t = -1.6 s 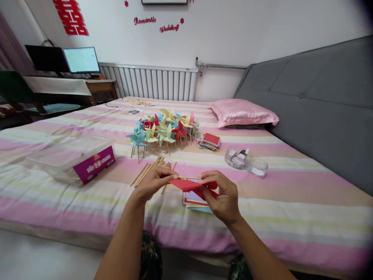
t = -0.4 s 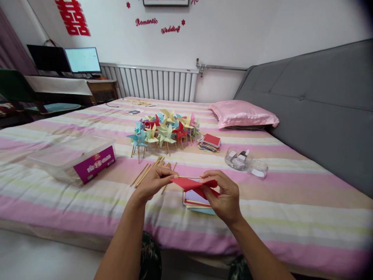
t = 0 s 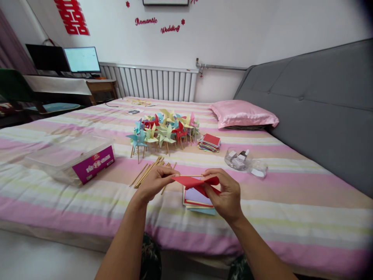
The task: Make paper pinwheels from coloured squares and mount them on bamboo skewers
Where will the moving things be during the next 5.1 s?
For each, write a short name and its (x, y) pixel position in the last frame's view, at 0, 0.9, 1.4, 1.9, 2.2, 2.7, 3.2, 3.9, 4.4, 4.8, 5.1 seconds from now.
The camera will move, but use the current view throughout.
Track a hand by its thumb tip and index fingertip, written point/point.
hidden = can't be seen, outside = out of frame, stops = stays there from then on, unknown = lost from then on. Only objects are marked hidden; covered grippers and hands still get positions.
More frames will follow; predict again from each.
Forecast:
red paper pinwheel on skewer: (195, 182) (199, 161) (198, 167) stops
left hand: (182, 176)/(182, 182) (188, 161)/(193, 161) (190, 168)/(195, 168) (191, 168)/(197, 167) (191, 168)/(197, 168) (192, 169)/(197, 167) (190, 168)/(197, 166) (189, 167)/(195, 169) (190, 168)/(197, 170) stops
right hand: (204, 181)/(203, 181) (204, 156)/(203, 156) (204, 163)/(202, 162) stops

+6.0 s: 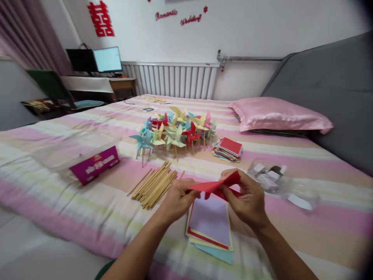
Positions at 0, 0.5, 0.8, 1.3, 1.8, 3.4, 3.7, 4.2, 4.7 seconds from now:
red paper pinwheel on skewer: (213, 186) (202, 168) (197, 167) (191, 171) (196, 174) (190, 193) stops
left hand: (202, 189)/(205, 201) (199, 180)/(198, 184) (195, 183)/(194, 185) (191, 195)/(193, 194) (197, 199)/(199, 198) (158, 202)/(153, 213) (173, 188)/(171, 196) unknown
right hand: (220, 185)/(222, 182) (226, 167)/(229, 158) (228, 185)/(232, 180) (179, 229)/(185, 216) (185, 220)/(188, 226) (225, 213)/(230, 231) (284, 204)/(274, 211) unknown

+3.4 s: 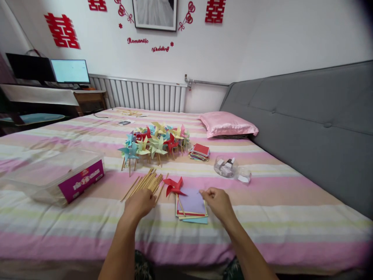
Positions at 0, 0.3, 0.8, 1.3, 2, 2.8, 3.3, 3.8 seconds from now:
red paper pinwheel on skewer: (174, 187) (174, 187) (174, 187) (174, 187) (174, 187) (174, 187) (175, 189) (176, 179)
left hand: (155, 196)/(153, 204) (168, 176)/(167, 184) (210, 165)/(181, 99) (195, 146)/(185, 122) (194, 149)/(181, 125) (132, 212)/(127, 222) outside outside
right hand: (201, 190)/(205, 201) (225, 172)/(224, 179) (281, 151)/(372, 110) (214, 142)/(236, 122) (208, 146)/(222, 129) (235, 199)/(233, 200) (185, 209)/(187, 211) (185, 204)/(183, 205)

